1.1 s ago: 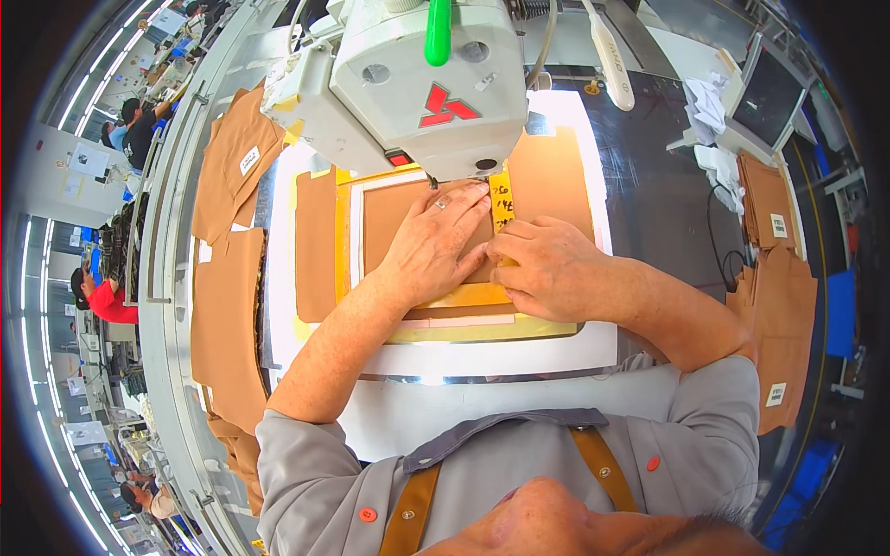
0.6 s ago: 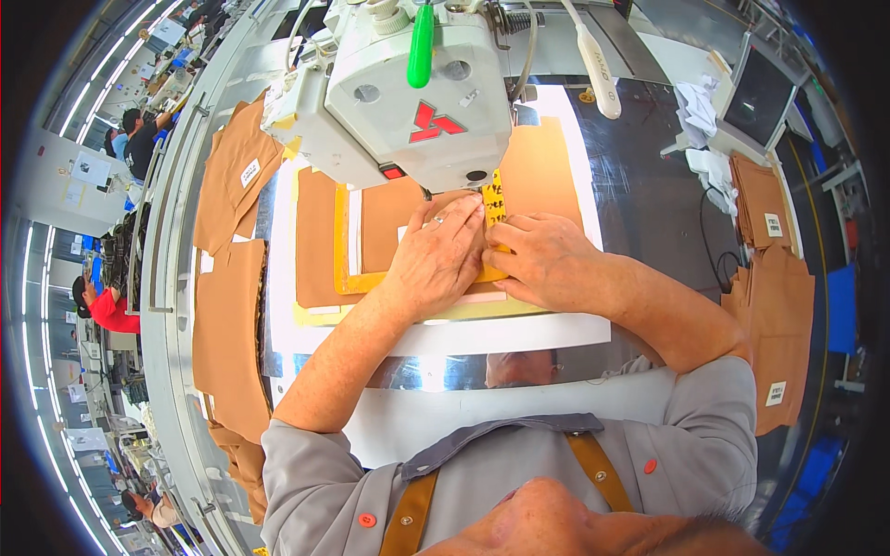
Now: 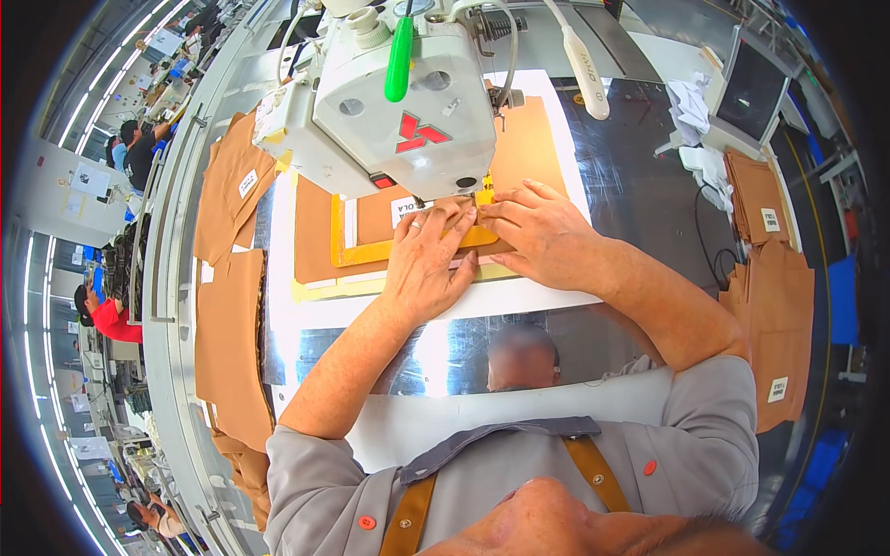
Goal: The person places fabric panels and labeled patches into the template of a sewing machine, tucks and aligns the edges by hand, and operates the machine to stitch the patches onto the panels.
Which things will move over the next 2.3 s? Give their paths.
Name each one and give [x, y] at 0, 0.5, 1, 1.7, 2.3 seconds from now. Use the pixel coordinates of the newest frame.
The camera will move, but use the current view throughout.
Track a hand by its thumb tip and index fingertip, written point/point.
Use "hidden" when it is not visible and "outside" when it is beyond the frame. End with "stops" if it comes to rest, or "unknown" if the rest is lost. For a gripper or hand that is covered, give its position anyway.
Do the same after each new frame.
white and yellow sewing template holding brown fabric panel and patch: [431, 203] [427, 180] [409, 179] [447, 166] [516, 151]
left hand: [465, 258]/[469, 216] [407, 263]/[387, 219] [337, 248]/[309, 229] [358, 238]/[325, 215] [397, 219]/[394, 221]
right hand: [494, 259]/[487, 221] [492, 238]/[488, 195] [519, 221]/[518, 182] [568, 190]/[589, 152] [611, 176]/[612, 162]

